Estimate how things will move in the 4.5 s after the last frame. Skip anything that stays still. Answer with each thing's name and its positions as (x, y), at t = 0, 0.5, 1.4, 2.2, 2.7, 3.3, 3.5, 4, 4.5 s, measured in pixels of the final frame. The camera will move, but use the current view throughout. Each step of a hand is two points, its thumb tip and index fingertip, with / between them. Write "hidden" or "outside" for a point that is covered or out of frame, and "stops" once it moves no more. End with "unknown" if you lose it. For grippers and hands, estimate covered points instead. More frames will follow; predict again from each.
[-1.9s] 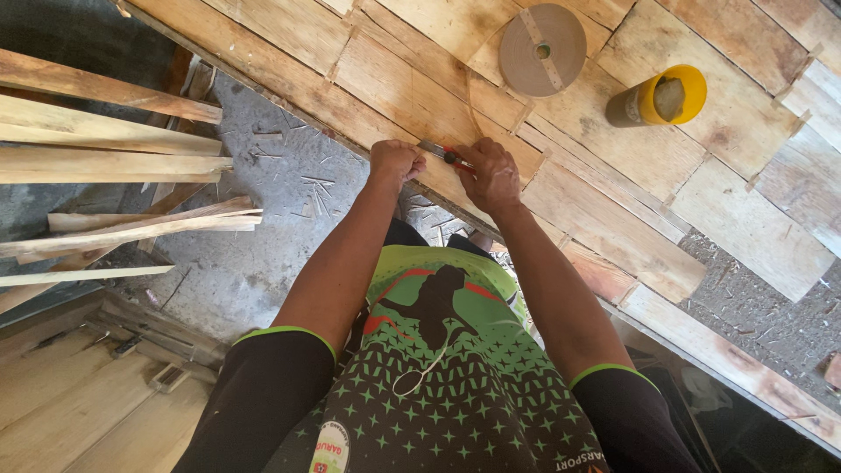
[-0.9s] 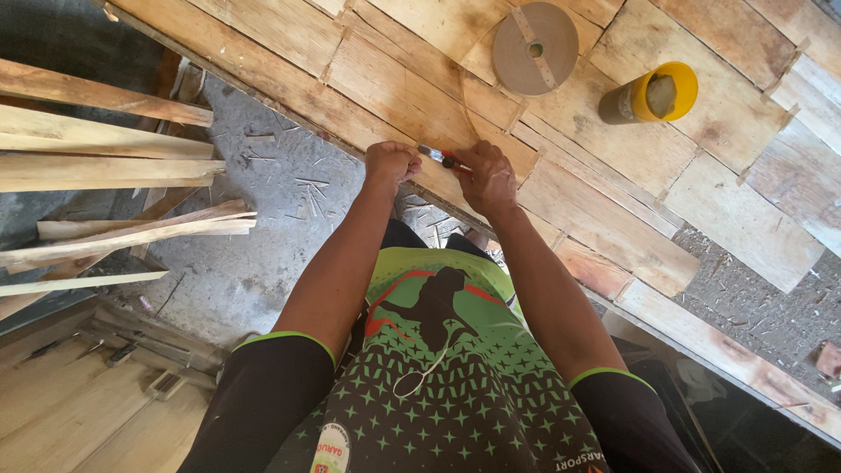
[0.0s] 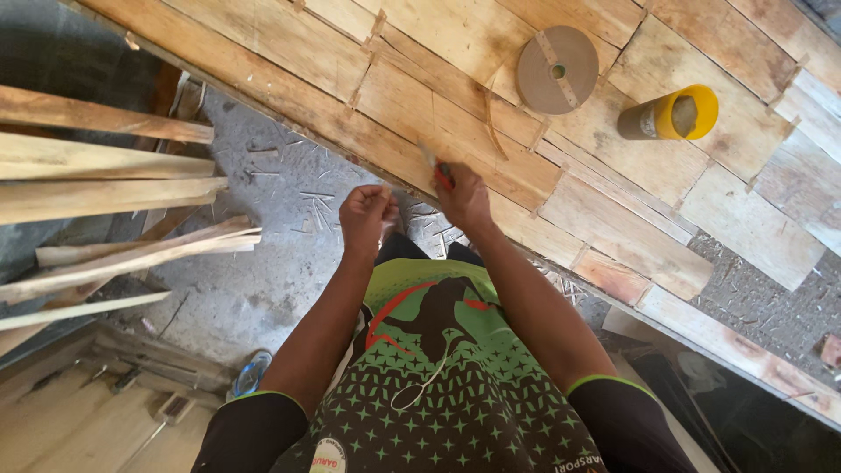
red and black utility knife: (438, 171) (428, 188) (509, 76) (505, 112) (522, 116) (514, 120) (539, 110) (493, 70) (466, 54)
short strip of brown paper tape: (392, 197) (407, 206) (384, 194) (440, 117) hidden hidden hidden hidden hidden
left hand: (385, 191)/(384, 192) (400, 208)/(404, 205) (381, 201)/(381, 193) (449, 146)/(435, 103) (477, 114)/(483, 62) (471, 120)/(481, 70) (468, 119)/(478, 71) (440, 79)/(429, 36) (438, 74)/(423, 33)
right hand: (433, 181)/(443, 171) (408, 208)/(416, 195) (511, 92)/(512, 70) (522, 120)/(513, 87) (532, 125)/(525, 94) (524, 131)/(520, 95) (536, 126)/(529, 96) (508, 82)/(497, 58) (485, 60)/(471, 42)

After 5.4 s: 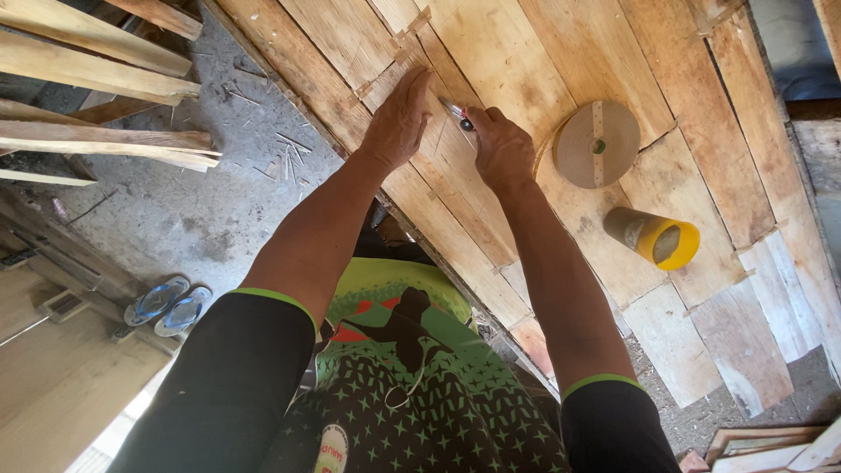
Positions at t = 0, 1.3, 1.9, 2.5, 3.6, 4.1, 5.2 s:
red and black utility knife: (461, 118) (474, 135) (485, 152) (492, 168) (517, 206) (547, 231) (494, 302)
left hand: (428, 109)/(428, 68) (425, 111)/(426, 63) (426, 109)/(426, 64) (428, 111)/(429, 64) (427, 112)/(429, 70) (429, 110)/(429, 73) (457, 155)/(472, 127)
right hand: (479, 130)/(470, 112) (491, 149)/(483, 131) (501, 165)/(494, 150) (508, 184)/(497, 165) (532, 218)/(524, 203) (548, 237)/(557, 223) (483, 315)/(490, 312)

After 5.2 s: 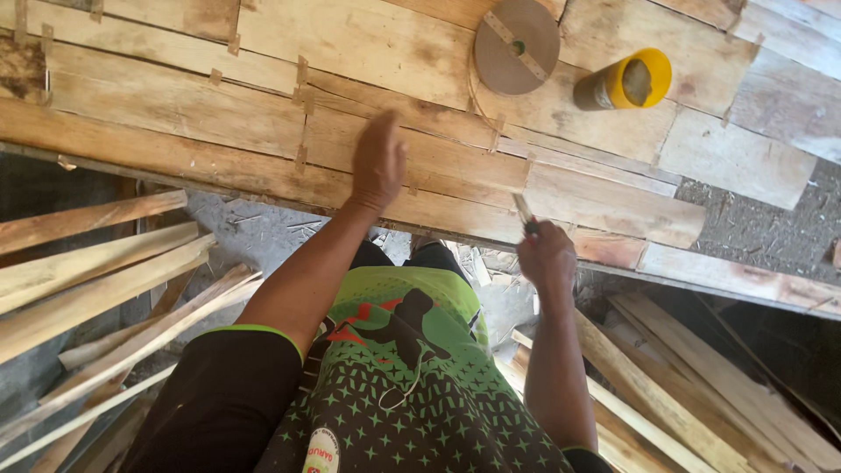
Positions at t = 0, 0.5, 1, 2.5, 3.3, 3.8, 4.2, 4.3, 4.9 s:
red and black utility knife: (528, 219) (575, 279) (514, 177) (317, 170) (233, 160) (161, 89) (172, 78) (180, 77) (184, 79)
short strip of brown paper tape: hidden hidden hidden (318, 187) (235, 177) (221, 195) (177, 180) (179, 164) (183, 118)
left hand: (402, 140)/(393, 110) (437, 168)/(448, 139) (428, 164)/(416, 116) (325, 190)/(323, 191) (248, 180)/(251, 182) (220, 202)/(221, 202) (178, 188)/(181, 189) (181, 175)/(183, 175) (178, 116)/(184, 119)
right hand: (528, 237)/(532, 230) (557, 295)/(574, 289) (495, 187)/(509, 180) (317, 187)/(315, 168) (230, 174)/(236, 163) (166, 103)/(158, 83) (175, 90)/(172, 75) (184, 91)/(182, 76) (184, 98)/(191, 90)

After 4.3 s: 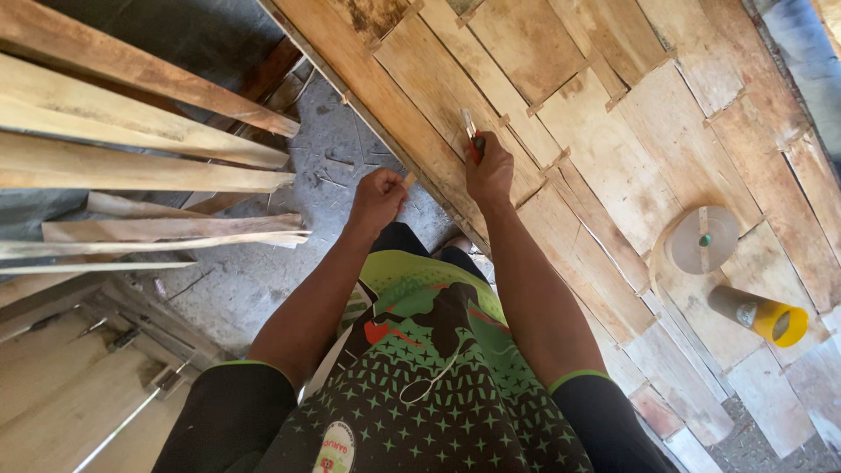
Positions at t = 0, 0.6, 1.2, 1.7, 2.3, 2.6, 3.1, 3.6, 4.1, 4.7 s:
red and black utility knife: (474, 138) (476, 141) (489, 142) (475, 143) (486, 145) (472, 142) (464, 139) (460, 138) (460, 140) (455, 143)
short strip of brown paper tape: (409, 180) (434, 150) (442, 122) (450, 95) (452, 94) (452, 96) (451, 89) hidden hidden hidden
left hand: (403, 188)/(403, 188) (434, 147)/(434, 151) (452, 124)/(444, 94) (453, 132)/(443, 90) (451, 115)/(444, 88) (455, 106)/(442, 88) (458, 104)/(443, 88) (462, 104)/(442, 86) stops
right hand: (468, 147)/(476, 138) (464, 152)/(470, 149) (471, 149)/(480, 143) (458, 152)/(474, 149) (470, 153)/(487, 145) (473, 158)/(484, 140) (461, 154)/(470, 140) (459, 156)/(465, 140) (458, 156)/(461, 147) (449, 162)/(455, 154)

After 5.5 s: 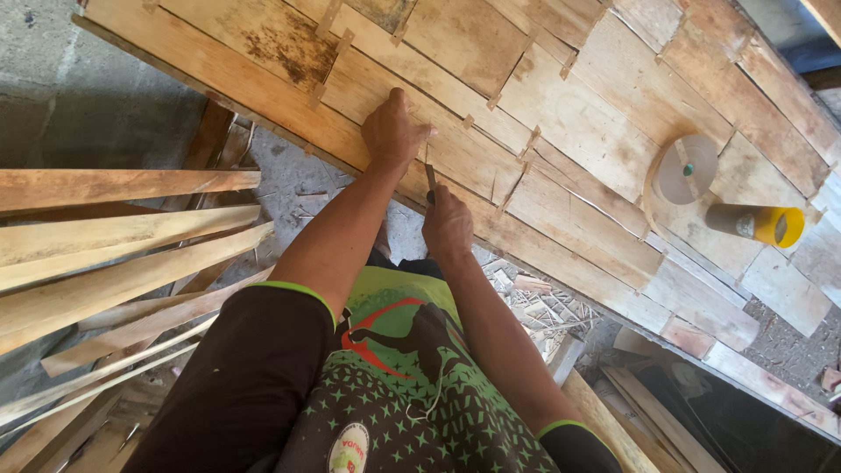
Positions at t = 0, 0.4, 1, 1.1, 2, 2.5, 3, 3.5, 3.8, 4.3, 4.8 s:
red and black utility knife: (431, 188) (445, 177) (437, 157) (437, 157) (434, 172) (440, 162) (436, 159) (433, 166) (431, 171) stops
right hand: (432, 204)/(436, 195) (444, 193)/(450, 178) (441, 176)/(445, 156) (441, 174)/(444, 157) (435, 195)/(435, 185) (445, 182)/(447, 165) (438, 175)/(443, 157) (433, 186)/(437, 172) (433, 192)/(437, 178) (434, 188)/(433, 176) (431, 196)/(431, 186)

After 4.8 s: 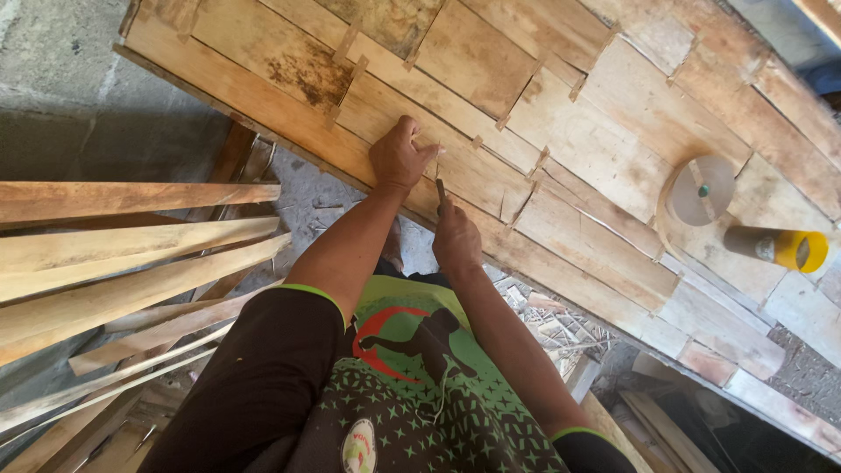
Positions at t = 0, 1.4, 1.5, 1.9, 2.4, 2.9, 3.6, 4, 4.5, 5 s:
red and black utility knife: (442, 198) (482, 193) (479, 176) (473, 169) (478, 163) (467, 163) (462, 159) (462, 160) (461, 159) (466, 152)
short strip of brown paper tape: hidden hidden (435, 147) (442, 165) (450, 185) stops
left hand: (443, 148)/(415, 132) (440, 163)/(421, 140) (442, 169)/(427, 144) (435, 197)/(420, 169) (447, 188)/(447, 192) (450, 182)/(449, 186) (449, 184)/(446, 180) (451, 175)/(444, 183) (446, 184)/(440, 187) (452, 181)/(445, 182)
right hand: (442, 220)/(442, 210) (470, 201)/(480, 201) (466, 188)/(477, 187) (468, 176)/(475, 172) (465, 175)/(471, 178) (459, 177)/(469, 178) (458, 173)/(471, 175) (460, 172)/(470, 174) (459, 172)/(470, 172) (458, 170)/(471, 161)

